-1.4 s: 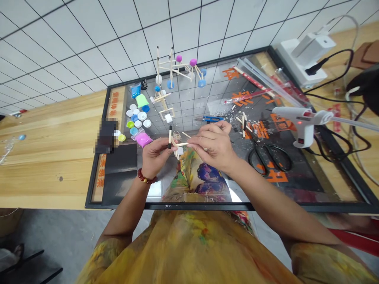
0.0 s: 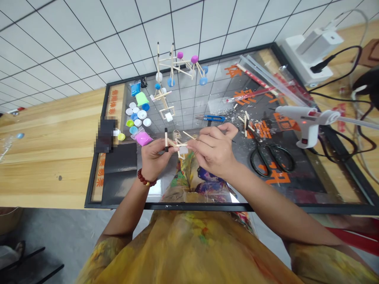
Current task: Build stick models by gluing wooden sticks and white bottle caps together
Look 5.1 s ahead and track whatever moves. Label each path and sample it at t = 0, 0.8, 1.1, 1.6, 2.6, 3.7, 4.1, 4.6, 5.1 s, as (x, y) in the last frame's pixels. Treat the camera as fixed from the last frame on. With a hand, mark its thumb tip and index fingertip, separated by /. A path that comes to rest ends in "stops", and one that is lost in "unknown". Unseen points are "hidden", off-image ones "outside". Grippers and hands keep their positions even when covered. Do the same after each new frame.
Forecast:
wooden stick frame model with white cap: (176, 146) (172, 141) (175, 143) (175, 144) (172, 142) (170, 146) (169, 140) (173, 139) (173, 138)
left hand: (179, 148)/(178, 147) (172, 144)/(169, 144) (176, 146)/(174, 146) (177, 147)/(176, 147) (172, 144)/(172, 144) (169, 136)/(172, 139) (168, 137)/(169, 136) (180, 148)/(177, 133) (176, 148)/(177, 133)
right hand: (193, 146)/(186, 147) (193, 141)/(202, 112) (190, 143)/(187, 140) (191, 142)/(192, 145) (193, 137)/(193, 140) (180, 150)/(184, 154) (181, 152)/(184, 143) (187, 141)/(190, 138) (193, 137)/(195, 132)

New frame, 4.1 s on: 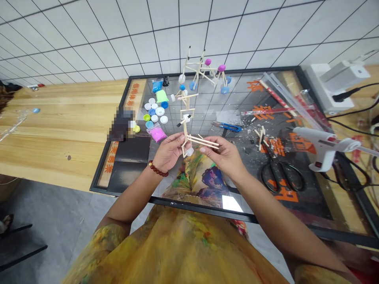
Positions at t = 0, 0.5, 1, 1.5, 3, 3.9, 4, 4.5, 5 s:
wooden stick frame model with white cap: (187, 139) (191, 139) (193, 137) (195, 138) (187, 134) (188, 132) (191, 131) (185, 131) (184, 131)
white hot glue gun: (321, 144) (321, 144) (321, 144) (321, 144) (321, 144) (321, 144) (321, 144) (322, 141) (293, 143)
left hand: (187, 136)/(187, 135) (197, 148)/(195, 134) (196, 147)/(197, 134) (198, 148)/(200, 139) (194, 143)/(192, 134) (193, 144)/(187, 130) (192, 144)/(186, 130) (191, 143)/(184, 130) (190, 141)/(185, 130)
right hand: (198, 152)/(201, 144) (205, 143)/(208, 140) (215, 140)/(215, 136) (213, 139)/(210, 138) (210, 138)/(211, 140) (279, 168)/(281, 166) (289, 169)/(291, 168) (309, 154)/(327, 158) unknown

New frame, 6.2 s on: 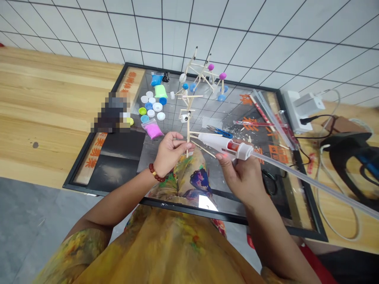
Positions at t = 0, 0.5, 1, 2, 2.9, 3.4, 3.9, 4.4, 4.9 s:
wooden stick frame model with white cap: (189, 135) (190, 136) (190, 136) (189, 135) (189, 136) (192, 140) stops
white hot glue gun: (227, 147) (226, 145) (224, 147) (221, 152) (225, 151) (230, 150) (230, 150) (229, 152) (231, 153)
left hand: (195, 143)/(181, 139) (196, 145)/(181, 144) (196, 144)/(181, 144) (194, 141)/(179, 143) (188, 138)/(176, 141) (186, 141)/(177, 142) stops
right hand: (218, 155)/(218, 146) (216, 153)/(217, 144) (215, 155)/(216, 147) (212, 160)/(216, 151) (216, 159)/(219, 150) (220, 157)/(220, 150) (220, 157)/(221, 152) (219, 161)/(220, 154) (220, 161)/(221, 155)

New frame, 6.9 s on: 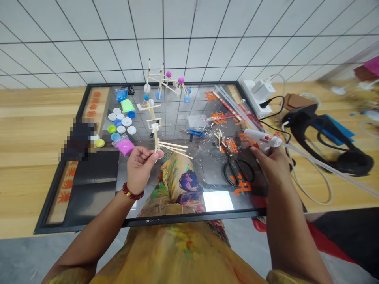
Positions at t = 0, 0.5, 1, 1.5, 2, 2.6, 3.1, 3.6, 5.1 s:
wooden stick frame model with white cap: (158, 144) (156, 143) (156, 144) (156, 144) (157, 144) (156, 147) (157, 149) (159, 148) (162, 166)
left hand: (159, 154)/(147, 155) (157, 153)/(147, 155) (157, 152)/(147, 156) (161, 153)/(150, 154) (162, 166)/(155, 137) (162, 163)/(157, 143) (167, 165)/(162, 146) (166, 167)/(153, 134) (164, 163)/(162, 152)
right hand: (250, 147)/(260, 143) (220, 165)/(224, 155) (174, 149)/(176, 154) (175, 150)/(175, 151) (174, 150)/(175, 152) (178, 146)/(178, 144) (181, 143)/(182, 141) (182, 143)/(183, 140) (173, 154)/(174, 140)

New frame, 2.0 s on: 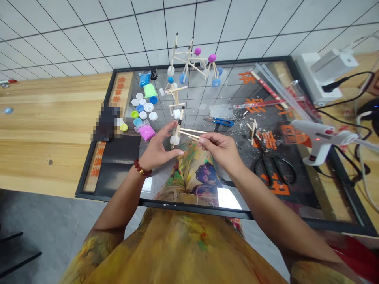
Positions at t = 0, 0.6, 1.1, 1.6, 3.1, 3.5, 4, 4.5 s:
wooden stick frame model with white cap: (179, 131) (178, 134) (180, 135) (182, 135) (183, 154) (179, 152) stops
left hand: (183, 154)/(178, 123) (183, 151)/(179, 130) (188, 153)/(185, 133) (187, 156)/(176, 119) (186, 152)/(183, 140) (169, 139)/(168, 130) (181, 165)/(178, 144) (182, 165)/(177, 148)
right hand: (198, 139)/(197, 141) (203, 133)/(202, 132) (208, 130)/(208, 128) (209, 131)/(209, 128) (197, 142)/(199, 127) (188, 142)/(188, 134) (186, 145)/(184, 145) (185, 145)/(185, 151)

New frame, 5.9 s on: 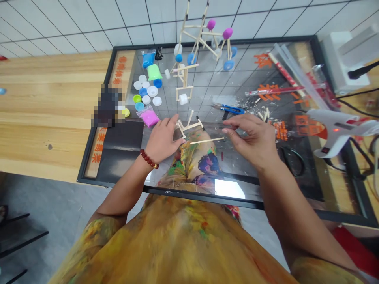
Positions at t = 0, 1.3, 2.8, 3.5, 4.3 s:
single long wooden stick: (207, 140) (289, 102) (238, 143) (249, 142) (253, 138)
left hand: (182, 139)/(179, 117) (228, 136)/(235, 132) (238, 140)/(239, 146) (180, 152)/(163, 116) (182, 136)/(163, 105)
right hand: (224, 129)/(221, 126) (275, 113)/(268, 113) (254, 133)/(227, 134) (243, 124)/(237, 129) (246, 118)/(243, 124)

